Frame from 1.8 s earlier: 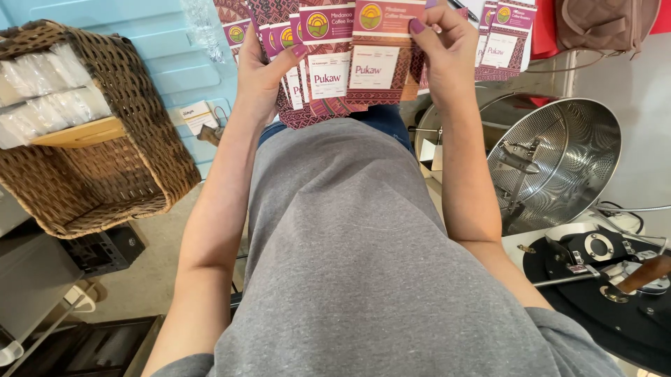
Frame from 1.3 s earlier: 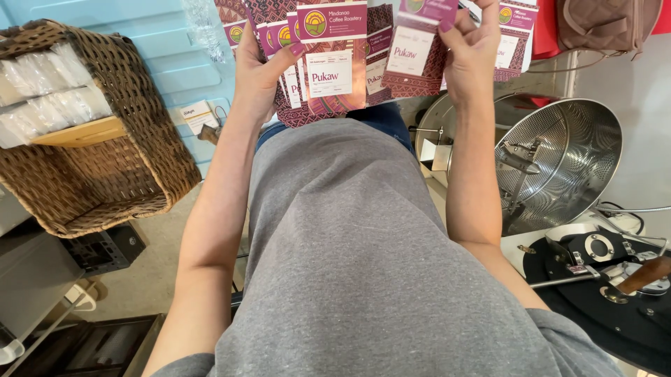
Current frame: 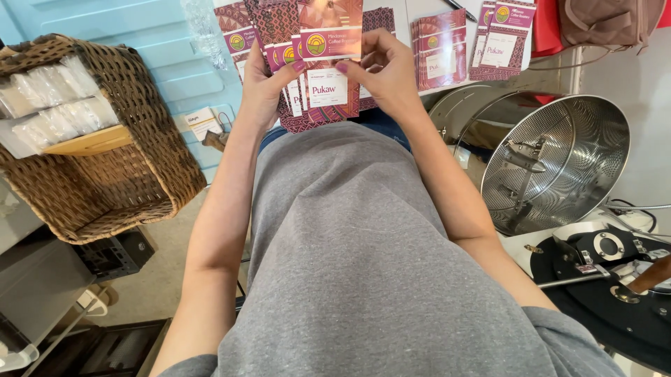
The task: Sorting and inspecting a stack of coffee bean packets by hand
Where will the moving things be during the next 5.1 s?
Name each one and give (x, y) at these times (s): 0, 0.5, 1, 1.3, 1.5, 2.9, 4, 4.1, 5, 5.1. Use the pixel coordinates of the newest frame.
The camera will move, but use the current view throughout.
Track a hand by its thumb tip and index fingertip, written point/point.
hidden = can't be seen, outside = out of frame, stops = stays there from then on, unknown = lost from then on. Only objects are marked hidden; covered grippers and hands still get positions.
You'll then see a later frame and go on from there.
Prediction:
stack of purple coffee packets: (299, 63) (300, 62) (301, 63) (300, 63) (300, 63) (300, 63) (318, 66) (314, 66) stops
red leaf-patterned Pukaw coffee packet: (331, 54) (372, 38) (379, 37) (379, 37) (380, 37) (389, 30) (423, 63) (422, 61) (428, 87) (424, 83)
left hand: (304, 64)/(285, 35) (297, 64)/(280, 39) (298, 64)/(280, 41) (298, 65)/(279, 39) (298, 64)/(281, 39) (297, 64)/(279, 41) (318, 63)/(307, 40) (316, 65)/(304, 42) (313, 67)/(301, 46) (313, 68)/(299, 46)
right hand: (338, 65)/(354, 51) (392, 43)/(393, 25) (398, 36)/(401, 22) (399, 37)/(402, 20) (399, 36)/(402, 20) (411, 33)/(412, 21) (444, 66)/(446, 39) (443, 66)/(443, 36) (439, 102)/(448, 74) (434, 97)/(445, 69)

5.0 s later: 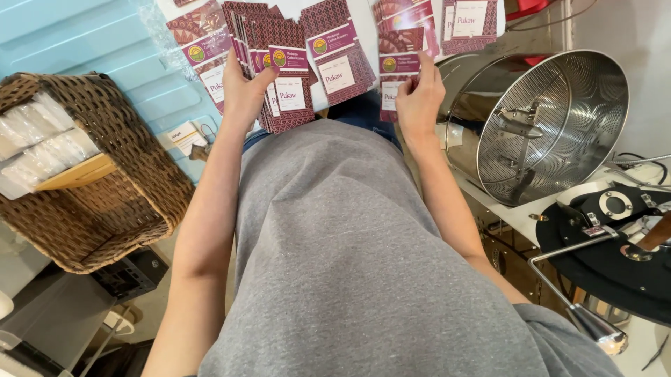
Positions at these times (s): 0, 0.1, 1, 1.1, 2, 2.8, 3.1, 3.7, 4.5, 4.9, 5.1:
stack of purple coffee packets: (273, 68) (272, 68) (273, 69) (272, 68) (271, 63) (275, 64) (265, 59) (255, 60) (269, 63) stops
red leaf-patterned Pukaw coffee packet: (399, 69) (394, 66) (357, 39) (356, 38) hidden hidden hidden hidden hidden hidden hidden
dark patterned Pukaw coffee packet: hidden hidden hidden hidden (283, 64) (298, 50) (330, 35) (334, 44) (329, 13) stops
dark patterned Pukaw coffee packet: hidden hidden hidden hidden hidden hidden (272, 58) (261, 57) (290, 56) (293, 59) (294, 61)
left hand: (275, 68)/(259, 48) (275, 69)/(257, 48) (275, 69)/(259, 48) (275, 70)/(258, 50) (269, 69)/(255, 48) (274, 55)/(253, 28) (265, 57)/(243, 29) (253, 55)/(231, 32) (272, 68)/(249, 37) (270, 71)/(250, 33) (267, 73)/(249, 31)
right hand: (413, 83)/(417, 53) (407, 78)/(413, 48) (365, 52)/(365, 23) (365, 52)/(365, 20) (355, 53)/(361, 35) (309, 44)/(319, 42) (344, 24)/(346, 20) (343, 52)/(348, 24) (308, 46)/(311, 42) (313, 47)/(315, 44) (313, 48)/(315, 46)

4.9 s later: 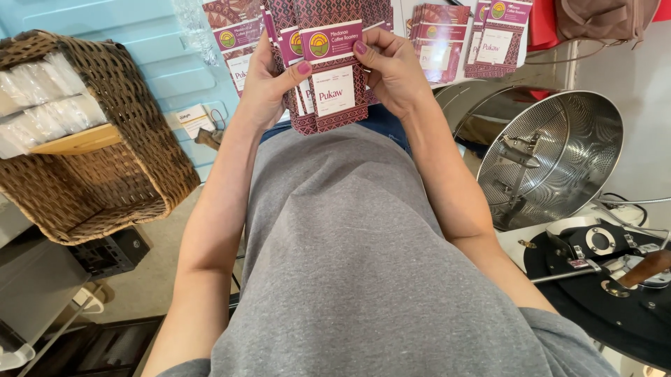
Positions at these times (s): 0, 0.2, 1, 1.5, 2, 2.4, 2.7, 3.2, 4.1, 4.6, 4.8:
stack of purple coffee packets: (309, 59) (309, 60) (289, 57) (278, 55) (280, 56) (298, 58) (314, 58) (307, 57) (285, 52) (291, 55) (309, 53)
dark patterned Pukaw coffee packet: (333, 58) (334, 59) (341, 54) (360, 50) (353, 52) (365, 50) (365, 50) hidden hidden hidden hidden
dark patterned Pukaw coffee packet: hidden hidden hidden (295, 55) (294, 57) (309, 58) (336, 55) (370, 48) (367, 52) (377, 43) (377, 43)
left hand: (311, 66)/(296, 25) (308, 66)/(296, 23) (292, 54)/(279, 25) (275, 53)/(254, 25) (273, 58)/(256, 30) (292, 58)/(271, 29) (315, 57)/(294, 26) (312, 57)/(291, 23) (283, 51)/(263, 25) (291, 62)/(276, 40) (309, 64)/(290, 42)
right hand: (354, 49)/(356, 46) (354, 49)/(356, 48) (358, 45)/(355, 40) (364, 54)/(388, 19) (346, 67)/(384, 26) (355, 34)/(371, 15) (340, 46)/(365, 2) (391, 18)/(398, 9) (382, 35)/(386, 37) (377, 28)/(391, 5) (299, 109)/(343, 12)

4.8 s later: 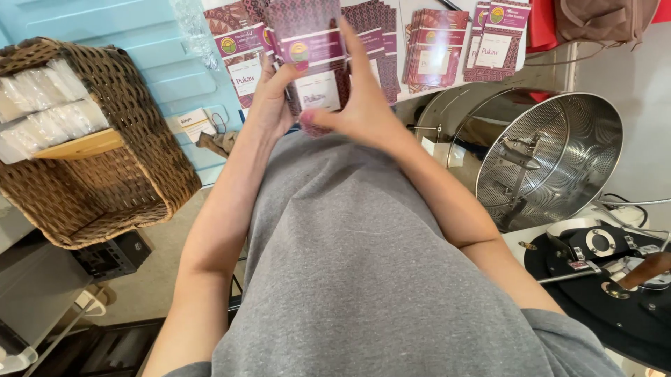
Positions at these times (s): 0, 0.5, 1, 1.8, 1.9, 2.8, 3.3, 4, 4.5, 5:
stack of purple coffee packets: (309, 61) (314, 65) (318, 66) (318, 68) (317, 68) (282, 126) (309, 156) (311, 150) (321, 163) (304, 167)
dark patterned Pukaw coffee packet: (373, 50) (373, 50) (373, 50) (373, 50) (373, 50) (370, 55) (403, 82) (393, 82) (383, 72) (383, 72)
left hand: (309, 71)/(290, 49) (293, 52)/(331, 48) (295, 53)/(328, 49) (302, 75)/(327, 62) (307, 80)/(331, 61) (286, 146)/(286, 121) (315, 173)/(314, 151) (319, 169)/(313, 144) (332, 180)/(324, 153) (315, 186)/(307, 164)
right hand: (299, 117)/(343, 21) (293, 122)/(346, 28) (299, 119)/(346, 36) (306, 113)/(354, 41) (321, 109)/(356, 41) (365, 82)/(397, 46) (435, 99)/(439, 90) (433, 110)/(438, 101) (362, 172)/(370, 162) (391, 111)/(377, 86)

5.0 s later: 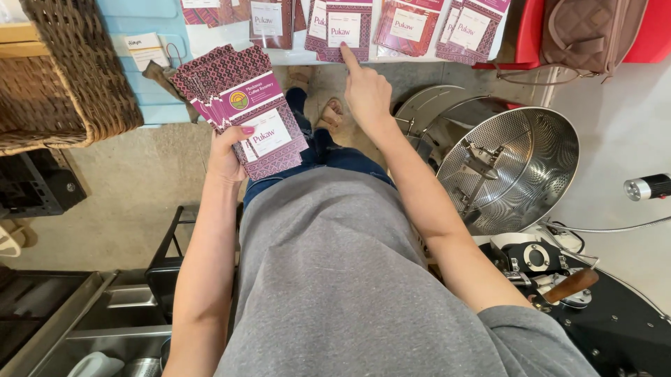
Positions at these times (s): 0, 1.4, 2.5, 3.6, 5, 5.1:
stack of purple coffee packets: (243, 107) (257, 122) (263, 129) (268, 133) (273, 131) (273, 130)
dark patterned Pukaw coffee packet: (347, 19) (347, 19) (347, 19) (349, 22) outside outside
left hand: (251, 130)/(248, 106) (264, 143)/(259, 122) (270, 149)/(266, 129) (273, 151)/(271, 130) (279, 150)/(276, 126) (278, 150)/(274, 126)
right hand: (355, 76)/(345, 44) (346, 70)/(340, 43) (331, 64)/(343, 43) (354, 42)/(366, 48) outside outside

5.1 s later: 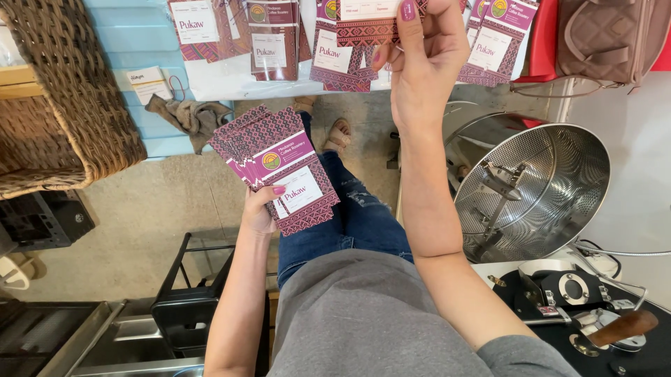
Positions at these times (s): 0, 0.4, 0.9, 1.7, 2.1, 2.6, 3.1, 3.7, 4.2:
stack of purple coffee packets: (278, 165) (276, 169) (275, 170) (277, 169) (275, 168) (255, 162) (256, 163) (267, 161) (269, 161)
dark patterned Pukaw coffee packet: (375, 13) (374, 16) (373, 20) (398, 28) (348, 40) (262, 38) (275, 44) stops
left hand: (284, 188)/(279, 161) (281, 191)/(278, 165) (279, 191)/(276, 165) (284, 190)/(280, 166) (281, 189)/(277, 163) (262, 181)/(256, 157) (262, 181)/(255, 157) (273, 180)/(269, 157) (275, 181)/(270, 159)
right hand: (407, 8)/(408, 15) (405, 12)/(409, 19) (404, 16)/(406, 25) (414, 49)/(419, 50) (357, 72)/(368, 69) (280, 64)/(290, 62) (323, 69)/(331, 61) (322, 75)/(371, 51) (339, 74)/(370, 56)

